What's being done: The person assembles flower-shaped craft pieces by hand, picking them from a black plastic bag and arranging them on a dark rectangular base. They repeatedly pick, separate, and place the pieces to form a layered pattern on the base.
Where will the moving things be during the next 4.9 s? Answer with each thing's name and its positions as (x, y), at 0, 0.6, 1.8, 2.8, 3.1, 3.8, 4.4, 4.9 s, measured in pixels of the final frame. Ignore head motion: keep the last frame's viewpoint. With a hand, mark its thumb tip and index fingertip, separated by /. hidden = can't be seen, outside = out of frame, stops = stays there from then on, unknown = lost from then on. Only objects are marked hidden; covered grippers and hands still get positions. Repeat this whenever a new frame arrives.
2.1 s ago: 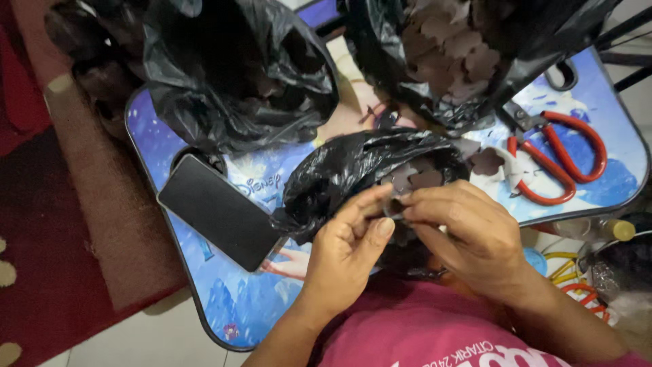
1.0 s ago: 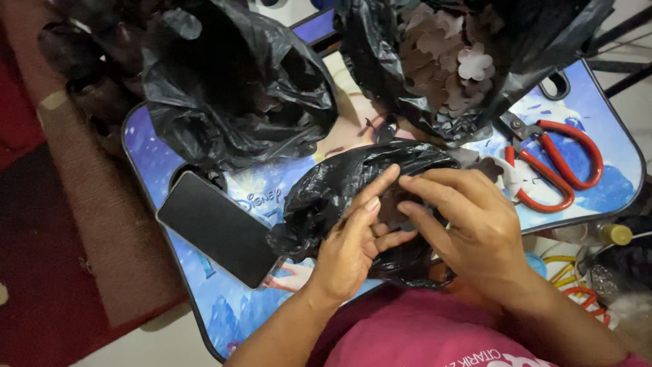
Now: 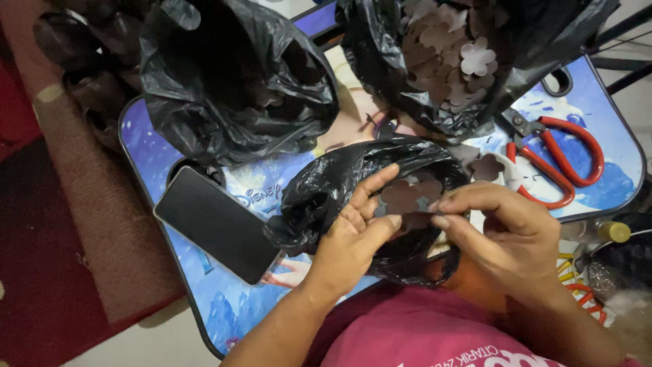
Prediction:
stack of dark flower cutouts: (397, 209) (404, 209) (405, 208) (399, 209) (402, 213) (375, 201) (390, 210) (393, 205)
left hand: (395, 219)/(395, 169) (401, 223)/(394, 169) (399, 218)/(394, 173) (379, 204)/(379, 168) (381, 206)/(381, 167) (369, 212)/(374, 179) (391, 209)/(393, 201) (386, 207)/(389, 199)
right hand: (445, 223)/(450, 206) (424, 209)/(425, 182) (480, 197)/(481, 181) (449, 209)/(435, 191) (439, 202)/(435, 185) (410, 236)/(418, 196) (413, 227)/(437, 192) (408, 223)/(416, 207)

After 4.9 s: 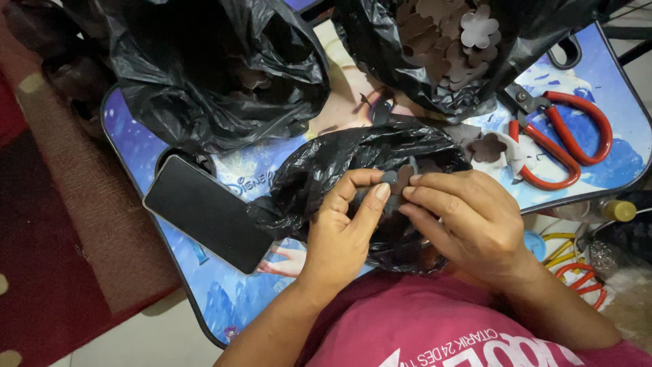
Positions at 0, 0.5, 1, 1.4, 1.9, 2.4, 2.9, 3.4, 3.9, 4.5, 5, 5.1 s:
stack of dark flower cutouts: (390, 190) (386, 184) (370, 188) (377, 186) (386, 187) (386, 185) (392, 187) (392, 188) (380, 182) (389, 192) stops
left hand: (383, 191)/(387, 183) (371, 185)/(382, 172) (353, 182)/(372, 172) (362, 182)/(374, 170) (372, 184)/(382, 170) (378, 186)/(380, 170) (389, 191)/(391, 177) (379, 190)/(383, 176) (369, 181)/(373, 170) (386, 193)/(389, 177) (393, 194)/(393, 181) (393, 195)/(394, 181)
right hand: (406, 207)/(414, 191) (474, 171)/(473, 159) (490, 162)/(486, 156) (446, 196)/(452, 173) (421, 194)/(432, 180) (429, 201)/(432, 184) (422, 189)/(425, 165) (421, 206)/(421, 164) (428, 208)/(436, 198) (437, 197)/(433, 180) (445, 181)/(438, 160) (451, 173)/(446, 148)

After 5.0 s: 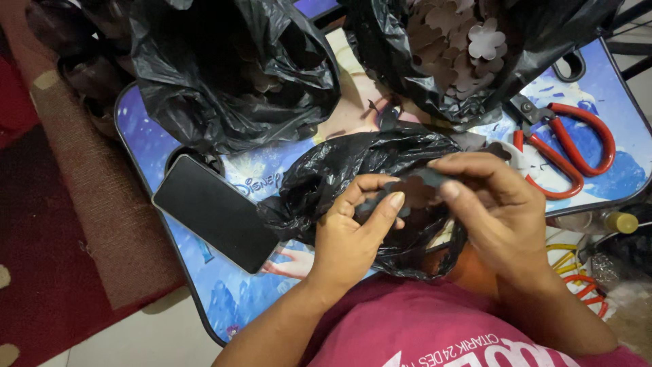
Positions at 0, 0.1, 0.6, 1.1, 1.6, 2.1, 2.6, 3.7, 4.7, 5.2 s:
stack of dark flower cutouts: (392, 199) (394, 200) (403, 208) (390, 206) (387, 211) (392, 208) (394, 210) (408, 213) (405, 204) (409, 199)
left hand: (398, 199)/(398, 187) (397, 201)/(398, 187) (401, 214)/(401, 200) (399, 205)/(399, 192) (394, 204)/(394, 194) (391, 202)/(397, 196) (391, 202)/(399, 195) (383, 189)/(413, 179) (394, 193)/(419, 173) (393, 190)/(416, 176)
right hand: (449, 188)/(443, 167) (456, 181)/(451, 156) (466, 179)/(487, 143) (426, 235)/(422, 218) (469, 195)/(474, 174) (444, 194)/(448, 167) (441, 191)/(440, 166) (440, 192)/(445, 159) (428, 203)/(432, 179) (451, 195)/(456, 180)

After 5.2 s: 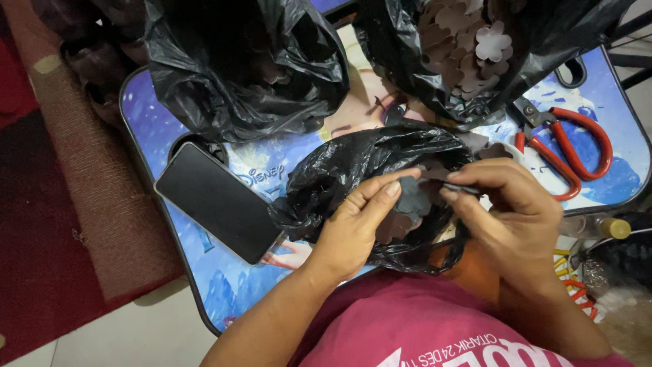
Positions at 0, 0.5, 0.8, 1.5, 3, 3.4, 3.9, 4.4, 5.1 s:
stack of dark flower cutouts: (410, 198) (407, 202) (409, 188) (398, 188) (413, 195) (404, 193) (392, 194) (390, 188) (387, 182)
left hand: (394, 188)/(417, 176) (389, 182)/(413, 168) (390, 183)/(410, 175) (395, 186)/(415, 167) (396, 186)/(419, 165) (396, 190)/(409, 163) (386, 186)/(402, 163) (382, 187)/(396, 167) (374, 175)/(389, 153)
right hand: (451, 195)/(457, 180) (411, 231)/(419, 190) (431, 212)/(422, 196) (428, 208)/(413, 186) (452, 211)/(472, 199) (421, 220)/(425, 198) (404, 228)/(419, 183) (416, 217)/(430, 190) (408, 173)/(412, 142)

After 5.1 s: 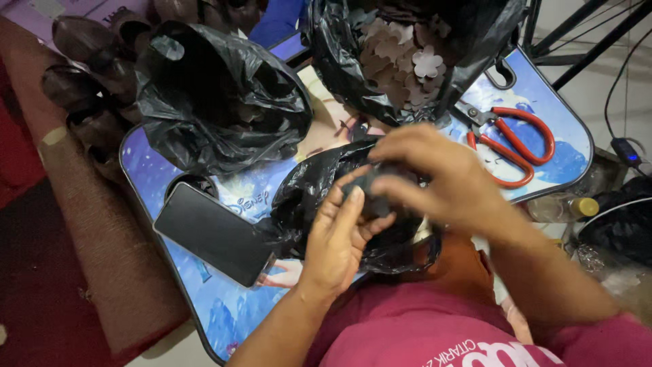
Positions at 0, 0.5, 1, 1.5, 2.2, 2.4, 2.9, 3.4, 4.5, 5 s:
stack of dark flower cutouts: (367, 196) (319, 178) (338, 195) (355, 195) (345, 195) (344, 193) (339, 192) (344, 193) (330, 201) (348, 225)
dark brown flower cutout: (453, 157) (453, 157) (453, 157) (453, 157) (453, 157) (453, 157) (453, 157) (453, 157) (463, 155) (464, 181)
left hand: (355, 192)/(367, 170) (320, 176)/(321, 152) (336, 190)/(342, 167) (362, 199)/(365, 171) (343, 202)/(342, 176) (341, 192)/(340, 166) (338, 198)/(335, 173) (345, 198)/(346, 170) (320, 197)/(332, 180) (335, 219)/(346, 197)
right hand: (382, 183)/(379, 155) (429, 81)/(426, 61) (465, 65)/(445, 59) (376, 207)/(373, 192) (383, 210)/(380, 159) (380, 215)/(369, 167) (423, 151)/(427, 132) (446, 96)/(455, 79) (473, 165)/(474, 150) (468, 183)/(484, 168)

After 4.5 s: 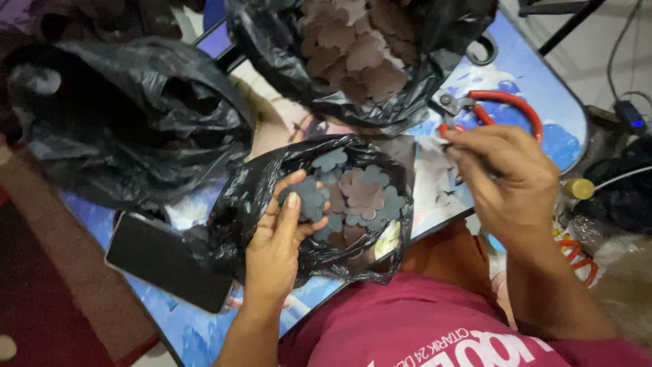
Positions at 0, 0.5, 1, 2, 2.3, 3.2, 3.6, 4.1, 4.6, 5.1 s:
small black plastic bag of flower cutouts: (316, 207) (316, 207) (317, 214) (324, 214) (324, 214) (329, 211) (319, 214) stops
stack of dark flower cutouts: (304, 200) (316, 236) (354, 293) (342, 284) (341, 281) (323, 258) (333, 242) hidden hidden hidden
dark brown flower cutout: (440, 143) (444, 171) (447, 167) stops
left hand: (292, 198)/(304, 176) (300, 233)/(313, 203) (354, 289)/(355, 260) (343, 273)/(325, 235) (341, 273)/(331, 233) (324, 254)/(318, 227) (329, 233)/(321, 210) (311, 238)/(308, 218) (312, 234)/(308, 230) (312, 235)/(309, 220)
right hand: (453, 151)/(454, 134) (450, 169)/(467, 152) (360, 243)/(341, 204) (351, 215)/(339, 185) (405, 168)/(377, 150) (398, 161)/(383, 154) (376, 221)/(364, 199) (382, 175)/(371, 155) (403, 176)/(389, 168) (370, 206)/(352, 180)

